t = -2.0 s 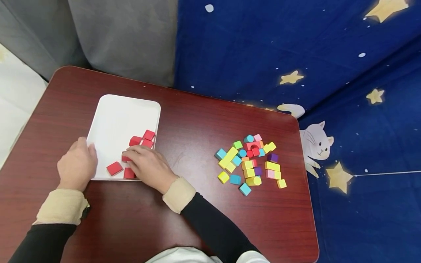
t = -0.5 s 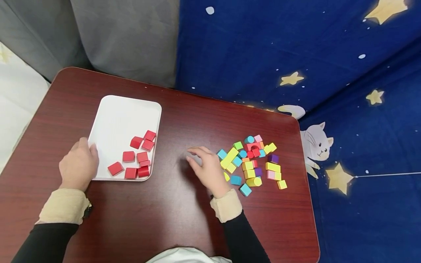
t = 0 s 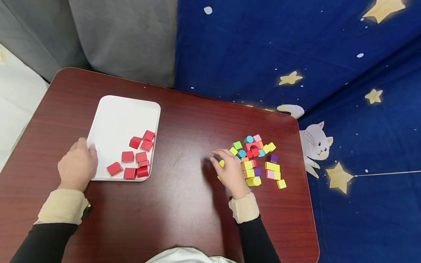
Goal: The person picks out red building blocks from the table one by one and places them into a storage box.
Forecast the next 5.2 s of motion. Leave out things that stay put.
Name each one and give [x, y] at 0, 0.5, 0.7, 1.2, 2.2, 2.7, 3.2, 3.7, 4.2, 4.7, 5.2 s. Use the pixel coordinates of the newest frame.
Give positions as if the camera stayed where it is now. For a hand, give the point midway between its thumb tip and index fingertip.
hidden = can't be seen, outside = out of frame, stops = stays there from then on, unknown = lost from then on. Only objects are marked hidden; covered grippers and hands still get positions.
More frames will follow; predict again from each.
red cube block: [255, 152] [255, 152] [255, 152] [255, 152] [255, 152] [255, 153] [254, 153] [255, 153] [255, 152] [253, 151] [244, 149]
right hand: [207, 156] [220, 156] [222, 156] [232, 154] [249, 154] [248, 154] [248, 154] [248, 154] [249, 154] [247, 152] [235, 149]

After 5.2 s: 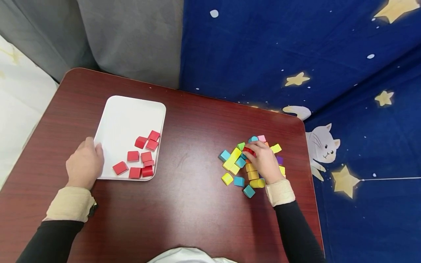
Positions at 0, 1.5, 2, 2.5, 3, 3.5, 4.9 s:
red cube block: [249, 150] [188, 143] [174, 144] [159, 139] [154, 138] stops
right hand: [240, 150] [180, 144] [169, 142] [154, 139] [148, 138] stops

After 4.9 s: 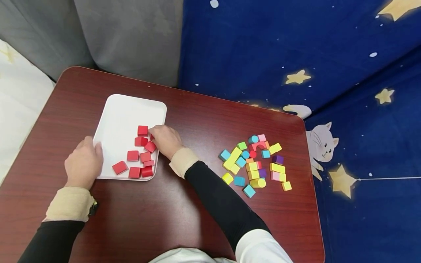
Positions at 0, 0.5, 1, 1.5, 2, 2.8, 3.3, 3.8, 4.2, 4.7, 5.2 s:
right hand: [147, 137] [147, 137] [147, 136] [151, 140] [168, 150] [219, 156] [246, 160] [257, 160] stops

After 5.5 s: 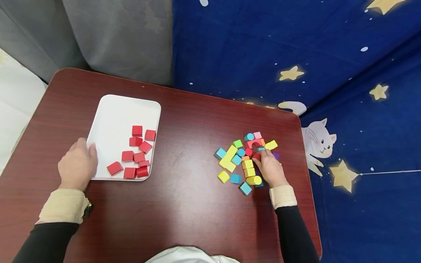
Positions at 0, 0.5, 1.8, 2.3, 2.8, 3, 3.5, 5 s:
red cylinder block: [256, 156] [249, 153] [199, 155] [180, 155] [161, 148] [157, 145] [150, 139] [150, 125]
right hand: [253, 159] [243, 156] [193, 156] [174, 156] [154, 149] [150, 145] [144, 139] [145, 125]

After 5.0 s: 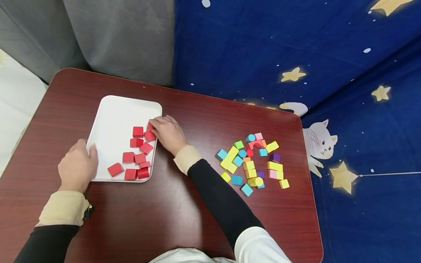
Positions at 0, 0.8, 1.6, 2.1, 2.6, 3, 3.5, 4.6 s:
right hand: [146, 126] [146, 126] [146, 129] [146, 134] [161, 142] [197, 143] [222, 145] [244, 153]

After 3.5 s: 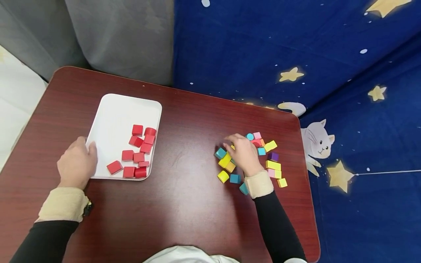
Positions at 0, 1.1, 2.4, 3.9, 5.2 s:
red cylinder block: hidden [248, 151] [247, 150] [219, 144] [172, 140]
right hand: [220, 143] [242, 152] [240, 150] [212, 145] [164, 140]

